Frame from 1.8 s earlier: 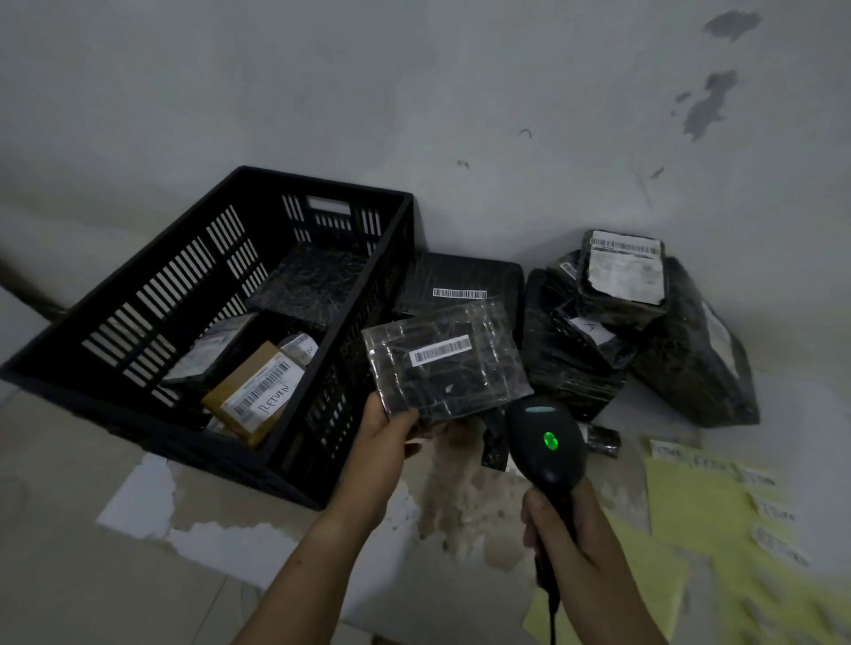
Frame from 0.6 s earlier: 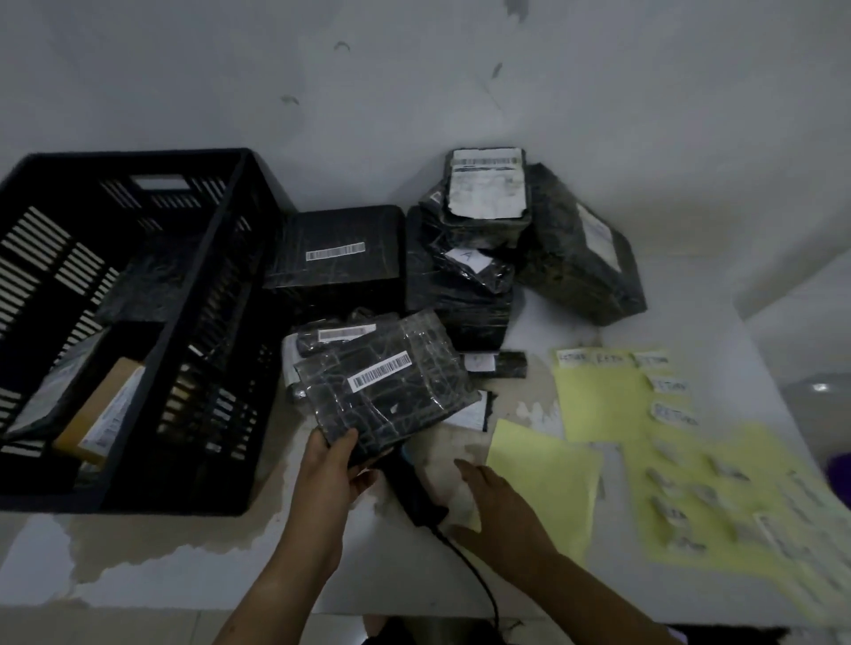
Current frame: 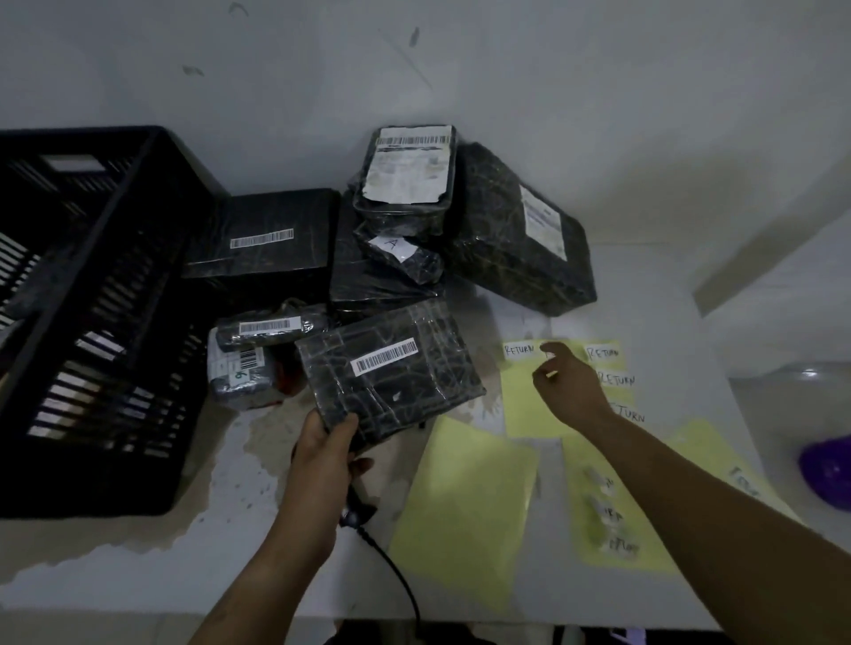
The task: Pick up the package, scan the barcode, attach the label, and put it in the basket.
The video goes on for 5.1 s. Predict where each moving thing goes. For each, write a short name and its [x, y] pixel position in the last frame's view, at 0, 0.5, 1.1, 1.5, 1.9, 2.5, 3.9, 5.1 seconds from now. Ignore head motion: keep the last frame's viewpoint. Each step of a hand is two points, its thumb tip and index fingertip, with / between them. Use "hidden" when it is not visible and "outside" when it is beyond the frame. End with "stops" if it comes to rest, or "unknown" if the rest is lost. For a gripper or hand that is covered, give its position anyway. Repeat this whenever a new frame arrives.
flat black wrapped box with barcode: [391, 370] [395, 362] [387, 358] [395, 355] [392, 350] [378, 362] [365, 356] outside
white RETURN label: [520, 350] [519, 351] [514, 359] [480, 341] [403, 373] [386, 388] [367, 382] outside
left hand: [348, 413]/[356, 399] [355, 404]/[364, 390] [347, 403]/[355, 390] [347, 402]/[349, 378] [341, 370]/[348, 361] [367, 384]/[332, 369] [311, 370]/[303, 352] outside
right hand: [539, 374]/[540, 350] [528, 370]/[529, 348] [531, 355]/[534, 358] [499, 343]/[503, 340] [419, 366]/[410, 359] [390, 387]/[388, 375] [393, 352]/[455, 265] outside

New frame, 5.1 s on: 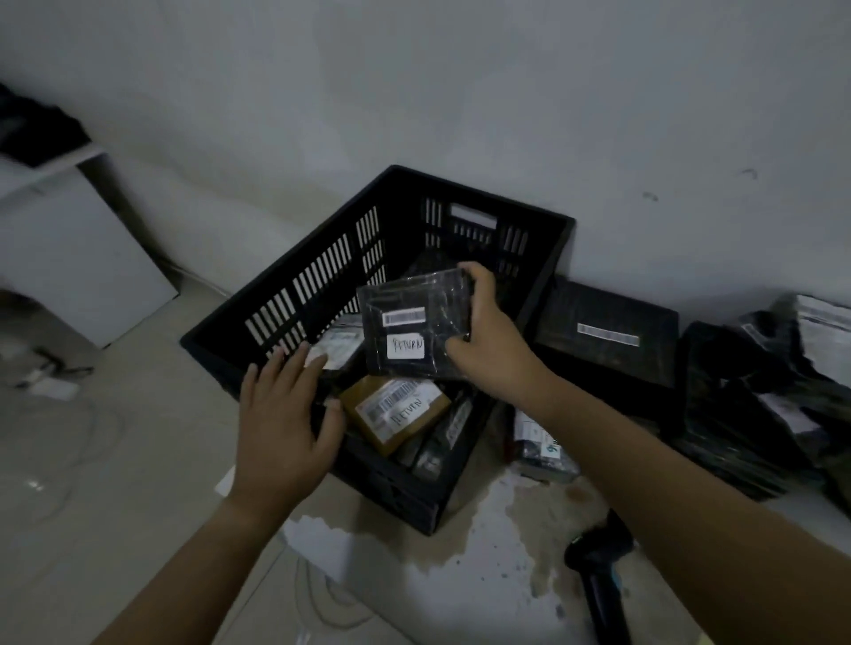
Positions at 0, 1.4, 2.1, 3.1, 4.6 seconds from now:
flat black wrapped box with barcode: [415, 326] [436, 335] [443, 331] stops
black handheld barcode scanner: [598, 575] [598, 575] [598, 575] [598, 575] [698, 589]
white RETURN label: [406, 347] [425, 344] stops
long narrow black wrapped package: [601, 421] [601, 421] [601, 421] [648, 414] [605, 429]
left hand: [334, 397]/[322, 360] [372, 395]/[363, 361] [566, 368]/[557, 334] [594, 410]/[593, 349] [539, 411]/[558, 398]
right hand: [443, 330]/[460, 261] [482, 354]/[474, 326] [646, 505]/[643, 457] [662, 461]/[685, 412] [684, 598]/[668, 587]

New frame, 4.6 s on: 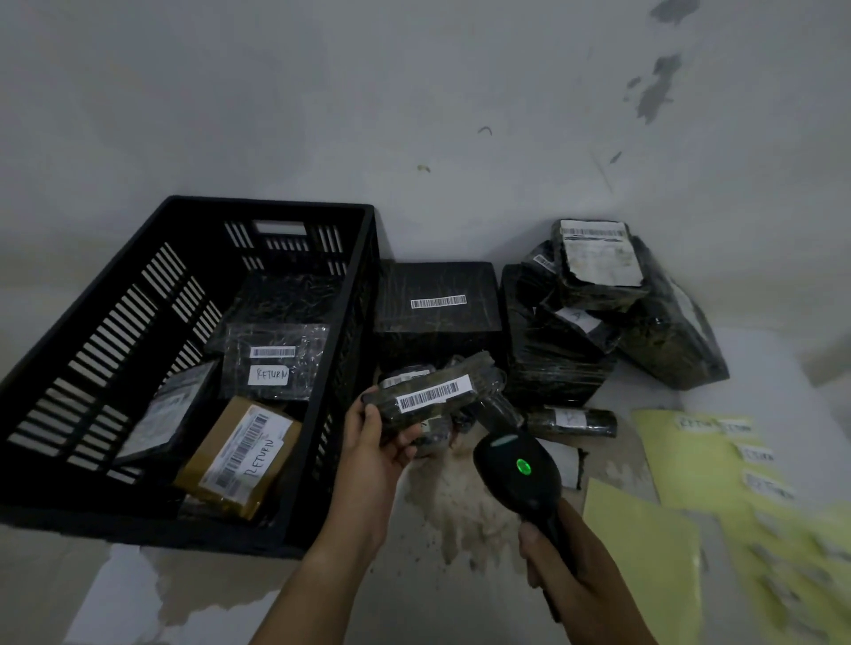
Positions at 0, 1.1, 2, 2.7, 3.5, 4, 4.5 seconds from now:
black handheld barcode scanner: [531, 501] hidden hidden [481, 498] stops
long narrow black wrapped package: [433, 395] hidden hidden [437, 452] [622, 478] [688, 463] [692, 452]

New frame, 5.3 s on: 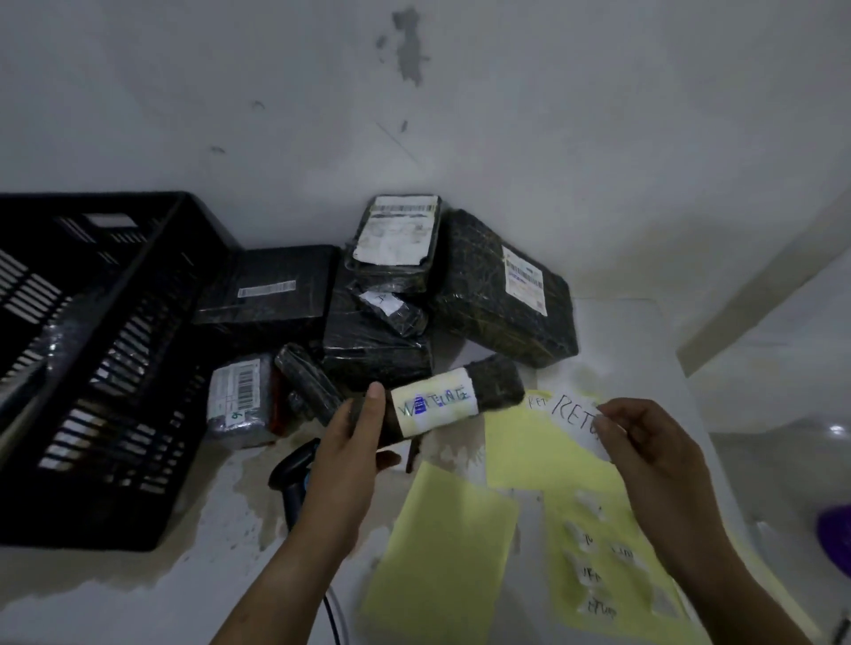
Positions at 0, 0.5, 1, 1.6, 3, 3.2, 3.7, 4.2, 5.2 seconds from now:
long narrow black wrapped package: [436, 402] [414, 397] [390, 416] [402, 412] [377, 384] [370, 391] [226, 406] [27, 361] [49, 382]
white RETURN label: [581, 420] [426, 407] [399, 417] [402, 413] [381, 380] [372, 385] [234, 402] [41, 357] [58, 382]
left hand: [374, 389]/[394, 394] [359, 376]/[376, 398] [369, 397]/[368, 406] [372, 400]/[357, 394] [340, 376]/[365, 372] [356, 402]/[358, 368] [176, 422]/[160, 359] outside outside
right hand: [600, 422]/[597, 423] [446, 388]/[444, 390] [402, 399]/[405, 397] [422, 399]/[459, 356] [422, 372]/[405, 357] [414, 383]/[397, 377] [297, 434]/[280, 382] [82, 374]/[74, 367] [86, 384]/[86, 364]

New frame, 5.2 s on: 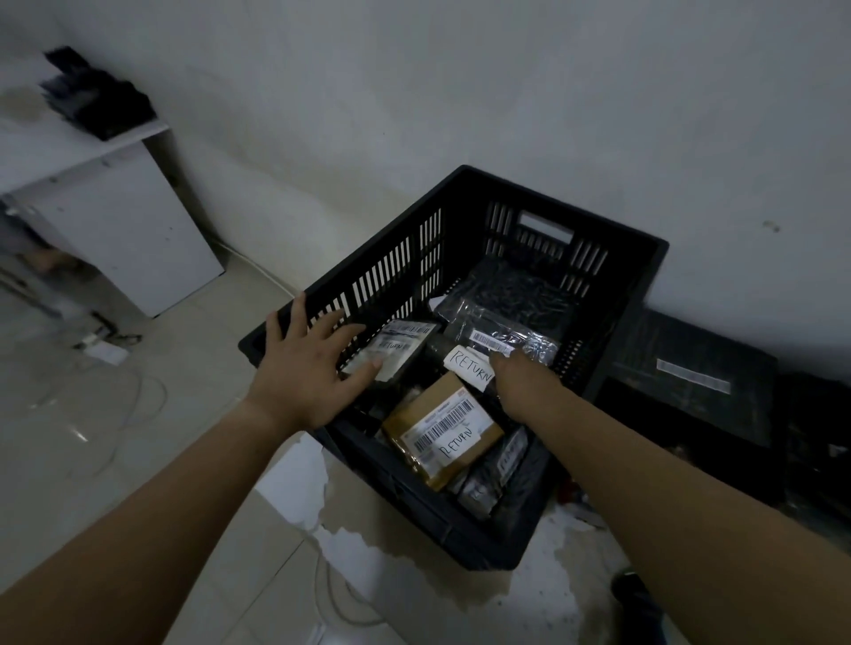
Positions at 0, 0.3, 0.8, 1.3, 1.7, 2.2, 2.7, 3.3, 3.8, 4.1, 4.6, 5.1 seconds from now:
black handheld barcode scanner: [637, 609] [637, 609] [637, 609] [637, 609] [637, 609] [637, 609] [637, 609] [637, 609] [637, 609] [646, 632] outside hidden
gray and red package with shipping label: [574, 499] [574, 499] [574, 499] [574, 499] [574, 499] [592, 465] [639, 538] [707, 635] [678, 561] [672, 533] [667, 520] hidden
left hand: [377, 357]/[361, 325] [373, 357]/[362, 327] [500, 416]/[489, 378] [640, 412]/[642, 369] [632, 428]/[636, 386] [629, 431]/[637, 385] [666, 479]/[671, 443] [696, 592]/[673, 596] [680, 579]/[632, 553] [665, 565]/[626, 529] [658, 565]/[625, 513] unknown
right hand: [499, 386]/[495, 361] [497, 383]/[495, 353] [638, 484]/[630, 431] outside/[679, 629] [646, 548]/[653, 523] [573, 492]/[622, 490] [663, 577]/[695, 568] outside/[810, 638] [804, 602]/[788, 596] outside outside unknown

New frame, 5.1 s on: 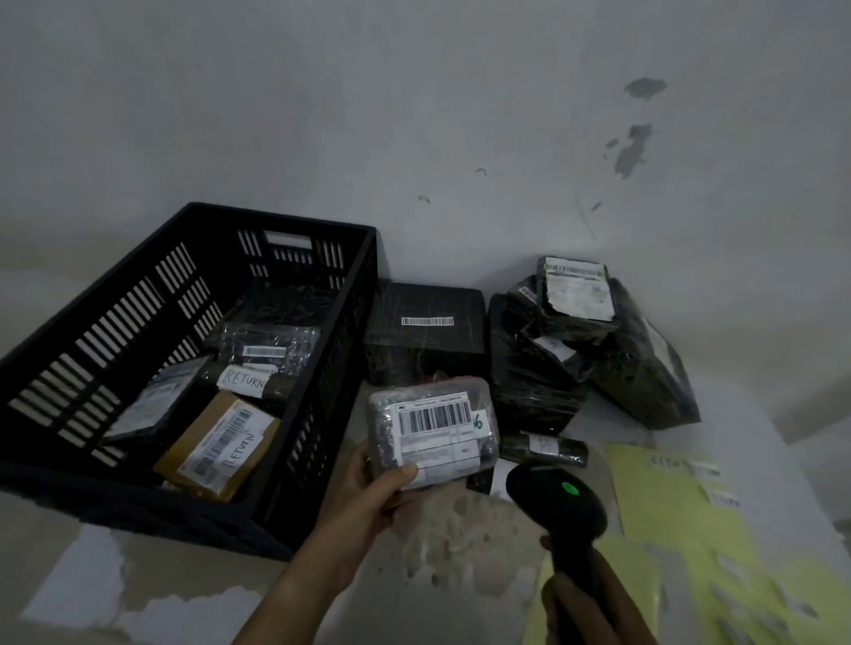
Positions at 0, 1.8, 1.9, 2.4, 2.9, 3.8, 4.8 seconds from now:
black handheld barcode scanner: hidden hidden [575, 504] [463, 516] [458, 539] [463, 528] [463, 528]
gray and red package with shipping label: hidden hidden [452, 412] [413, 442] [429, 472] [638, 508] [667, 466]

